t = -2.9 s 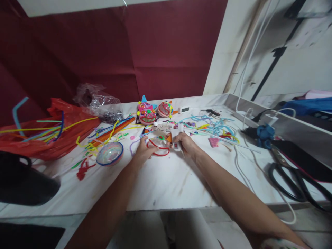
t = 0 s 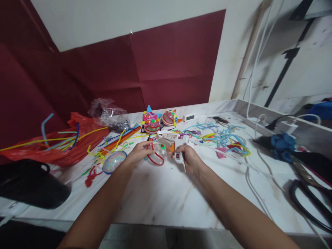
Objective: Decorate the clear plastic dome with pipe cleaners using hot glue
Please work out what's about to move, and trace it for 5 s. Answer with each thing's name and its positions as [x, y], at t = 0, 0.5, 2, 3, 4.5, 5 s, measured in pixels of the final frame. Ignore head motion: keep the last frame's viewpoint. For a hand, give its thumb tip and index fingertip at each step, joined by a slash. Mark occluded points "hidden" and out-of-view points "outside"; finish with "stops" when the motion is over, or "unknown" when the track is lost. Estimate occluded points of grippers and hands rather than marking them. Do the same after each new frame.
white hot glue gun: [177, 141] [176, 139] [179, 139] [182, 140] [197, 148] [201, 158]
left hand: [155, 152]/[154, 144] [153, 156]/[148, 146] [154, 157]/[157, 160] [153, 159]/[155, 158] [146, 149]/[152, 149] [148, 152]/[153, 148]
right hand: [175, 151]/[176, 147] [176, 153]/[181, 149] [178, 151]/[182, 148] [185, 156]/[190, 154] [198, 158]/[196, 160] [213, 169]/[205, 165]

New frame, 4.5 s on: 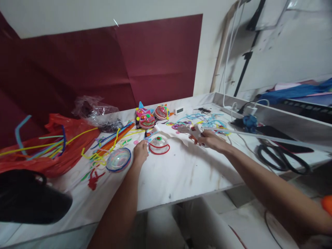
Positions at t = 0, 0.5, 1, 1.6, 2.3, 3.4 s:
white hot glue gun: [196, 131] [198, 142] [203, 143] [203, 144] [201, 143] [207, 146]
light blue pipe cleaner piece: [147, 140] [149, 140] [156, 153] [156, 153] [156, 153] hidden
left hand: [146, 143]/[151, 143] [148, 145]/[152, 142] [153, 146]/[156, 148] [154, 147]/[157, 149] [155, 148]/[158, 150] unknown
right hand: [198, 141]/[196, 142] [208, 149]/[201, 147] [216, 151]/[206, 147] [214, 150]/[205, 145] [211, 148]/[200, 145] [164, 155]/[161, 139]

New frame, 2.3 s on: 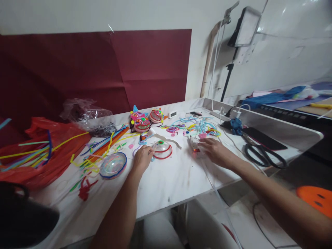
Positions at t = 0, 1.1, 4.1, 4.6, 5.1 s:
clear plastic dome with red trim: [162, 149] [159, 151] [168, 155] stops
right hand: [205, 149]/[195, 148] [160, 159]/[156, 143] [190, 167]/[183, 159] [189, 167]/[182, 160] [188, 167]/[179, 160]

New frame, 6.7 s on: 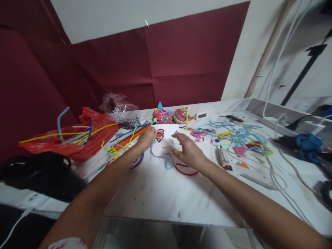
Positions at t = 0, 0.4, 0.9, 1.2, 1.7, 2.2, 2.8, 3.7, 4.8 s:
clear plastic dome with red trim: [186, 167] [186, 167] [186, 167] [186, 167] [186, 167] [186, 167] [190, 162] [201, 155] [195, 156]
torn white paper sheet: [168, 138] [167, 145] [166, 147] [166, 147] [166, 142] [174, 141] stops
small red eye-shaped decoration: [161, 132] [160, 135] [164, 134] [165, 133] [172, 127] [189, 149] [203, 155] [227, 149] [196, 154]
left hand: [155, 133]/[156, 135] [157, 135]/[158, 136] [163, 136]/[161, 131] [167, 136]/[163, 130] [157, 133]/[157, 129] [176, 157]/[172, 152] [177, 161]/[175, 160] [188, 147]/[188, 148] [202, 157]/[195, 151]
right hand: [173, 149]/[168, 137] [162, 135]/[159, 136] [164, 133]/[164, 134] [163, 130]/[169, 131] [172, 125]/[174, 126] [189, 146]/[191, 146] [198, 150]/[202, 148] [215, 143]/[219, 144] [199, 151]/[192, 154]

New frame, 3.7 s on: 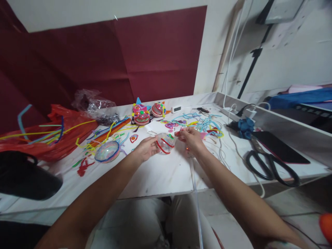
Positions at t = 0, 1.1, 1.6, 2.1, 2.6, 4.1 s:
clear plastic dome with red trim: [165, 142] [146, 141] stops
small red eye-shaped decoration: [177, 134] [162, 141] stops
left hand: [159, 137]/[158, 138] [164, 144]/[161, 140] [163, 139]/[160, 142] [160, 139]/[157, 142] stops
right hand: [178, 132]/[182, 132] [165, 139]/[159, 143] [164, 140]/[160, 144] [165, 144]/[162, 143] [164, 141]/[161, 143] [163, 141]/[158, 142]

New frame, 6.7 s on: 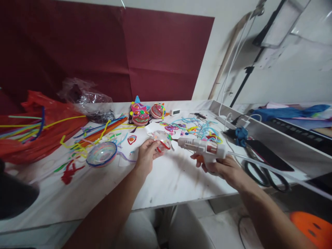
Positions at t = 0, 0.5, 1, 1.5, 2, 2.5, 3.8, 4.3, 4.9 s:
white hot glue gun: [205, 149] [198, 153] [198, 152] [196, 153] stops
right hand: [207, 167]/[196, 162] [199, 168]/[191, 168] [198, 167]/[192, 170] [197, 165]/[191, 170] [198, 167]/[192, 170] [197, 167]/[192, 171] [195, 164]/[187, 167] [198, 167]/[192, 172] [196, 165]/[189, 168]

